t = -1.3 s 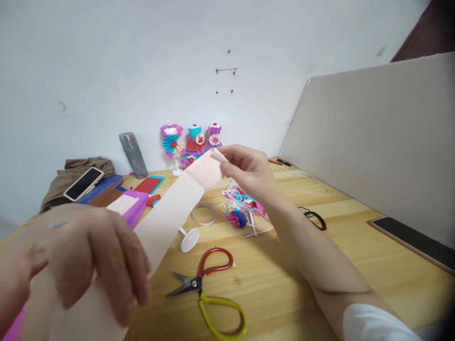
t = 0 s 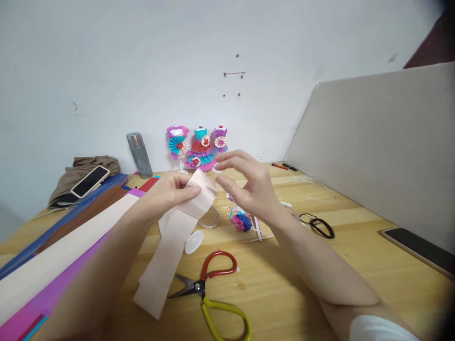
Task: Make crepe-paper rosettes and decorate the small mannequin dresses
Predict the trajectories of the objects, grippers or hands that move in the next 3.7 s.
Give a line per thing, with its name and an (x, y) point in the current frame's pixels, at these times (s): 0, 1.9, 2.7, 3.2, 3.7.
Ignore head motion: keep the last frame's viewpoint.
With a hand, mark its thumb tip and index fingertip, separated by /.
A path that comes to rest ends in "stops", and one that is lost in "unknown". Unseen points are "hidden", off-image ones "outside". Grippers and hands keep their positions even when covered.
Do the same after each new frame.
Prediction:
pale pink crepe-paper strip: (178, 227) (197, 253) (179, 214) (157, 234) hidden
left hand: (206, 191)/(204, 198) (144, 253)/(166, 229) (204, 199)/(193, 207) (190, 194)/(188, 202) unknown
right hand: (217, 176)/(214, 173) (214, 210)/(222, 217) (217, 174)/(221, 177) (220, 172)/(223, 174) (207, 154)/(193, 146)

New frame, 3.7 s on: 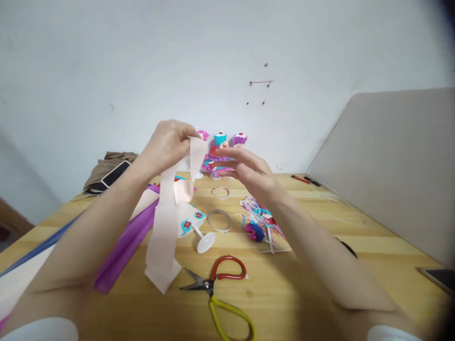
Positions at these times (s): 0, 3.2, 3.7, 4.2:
pale pink crepe-paper strip: hidden (132, 208) (121, 201) (133, 200)
scissors with red and yellow handles: (208, 284) (208, 284) (223, 245) (243, 193)
right hand: (233, 164)/(218, 154) (236, 315)/(222, 309) unknown

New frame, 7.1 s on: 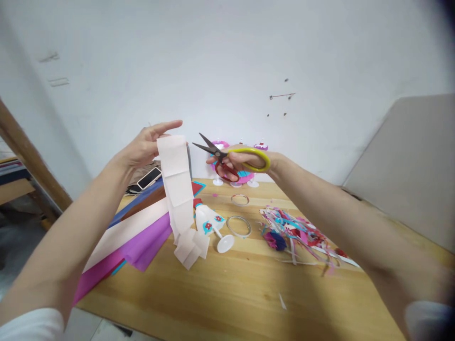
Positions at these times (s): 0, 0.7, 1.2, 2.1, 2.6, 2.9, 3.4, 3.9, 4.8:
pale pink crepe-paper strip: (179, 189) (182, 198) (186, 200) (189, 202) (190, 209) (191, 213) (194, 209) (196, 212) (193, 215)
scissors with red and yellow handles: (220, 155) (221, 169) (218, 169) (220, 180) (218, 176) (218, 180) (218, 178) (221, 182) (223, 182)
left hand: (177, 146)/(182, 124) (183, 156)/(188, 139) (191, 164)/(199, 148) (192, 164)/(197, 151) (192, 178)/(203, 156) (192, 184)/(200, 154) (188, 183)/(194, 174) (199, 188)/(199, 186) (203, 196)/(199, 198)
right hand: (228, 155)/(208, 163) (230, 171)/(211, 178) (229, 170)/(211, 181) (230, 181)/(214, 192) (229, 177)/(214, 192) (228, 178)/(218, 195) (228, 180)/(218, 194) (233, 178)/(217, 196) (232, 178)/(221, 199)

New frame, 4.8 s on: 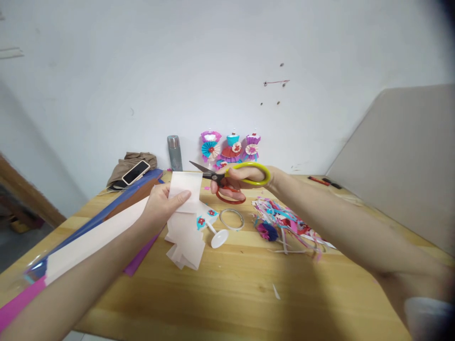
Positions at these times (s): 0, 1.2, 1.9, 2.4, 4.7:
pale pink crepe-paper strip: (185, 214) (192, 216) (192, 216) (193, 216) (133, 156)
scissors with red and yellow handles: (218, 177) (225, 188) (229, 191) (228, 192) (246, 264)
left hand: (195, 193)/(191, 195) (206, 202)/(199, 205) (205, 201)/(199, 206) (206, 206)/(200, 209) (130, 100)/(128, 99)
right hand: (229, 172)/(215, 195) (236, 185)/(223, 205) (234, 190)/(225, 205) (232, 189)/(226, 206) (244, 246)/(237, 240)

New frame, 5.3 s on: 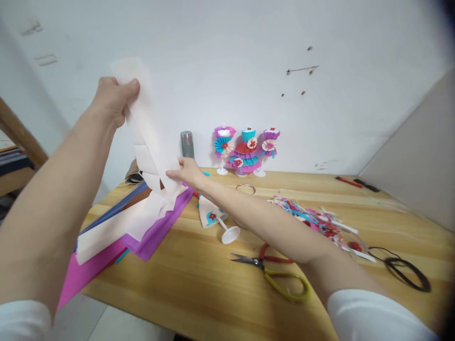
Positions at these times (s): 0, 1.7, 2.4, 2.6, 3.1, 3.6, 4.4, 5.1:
pale pink crepe-paper strip: (148, 147) (157, 178) (213, 151) (208, 153) (214, 149) (212, 154) (206, 169) (200, 165)
left hand: (149, 85)/(140, 83) (120, 164)/(128, 166) (173, 160)/(171, 143) (187, 132)/(186, 119) (214, 132)/(211, 137) (206, 126)/(204, 129) (195, 125)/(193, 128) (199, 133)/(193, 136)
right hand: (166, 173)/(167, 168) (190, 157)/(188, 153) (213, 122)/(199, 118) (200, 116)/(189, 113) (222, 95)/(202, 94) (220, 111)/(207, 93) (209, 136)/(206, 129) (201, 137)/(200, 138)

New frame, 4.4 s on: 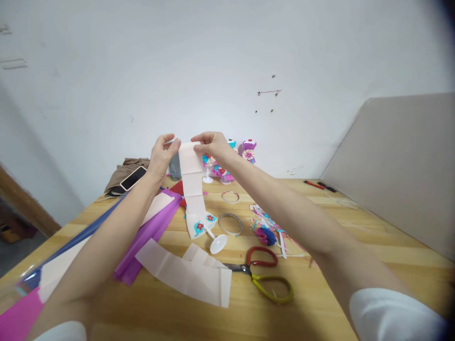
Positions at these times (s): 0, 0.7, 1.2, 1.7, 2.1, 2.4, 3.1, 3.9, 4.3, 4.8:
pale pink crepe-paper strip: (193, 180) (186, 176) (186, 180) (195, 191) (187, 187) (190, 188) (193, 184) (191, 185) (139, 199) hidden
pale pink crepe-paper strip: (189, 274) (189, 274) (189, 274) (189, 274) (189, 274) (189, 274) (189, 274) (189, 274) (182, 271) (180, 272)
purple crepe-paper sheet: (146, 241) (146, 241) (146, 241) (146, 241) (146, 241) (146, 241) (146, 241) (146, 241) (146, 241) (158, 234)
left hand: (181, 138)/(179, 141) (185, 146)/(179, 148) (186, 152)/(182, 149) (194, 169)/(184, 158) (192, 174)/(190, 168) (193, 173)/(190, 170) (200, 173)/(194, 174) (189, 188)/(186, 184) (139, 200)/(140, 200) (150, 213)/(150, 211)
right hand: (194, 148)/(191, 142) (187, 149)/(185, 150) (187, 166)/(189, 170) (196, 166)/(198, 168) (193, 163)/(194, 160) (195, 174)/(196, 174) (196, 175)/(195, 176) (198, 180)/(198, 187) (214, 291)/(211, 289) (218, 292)/(213, 294)

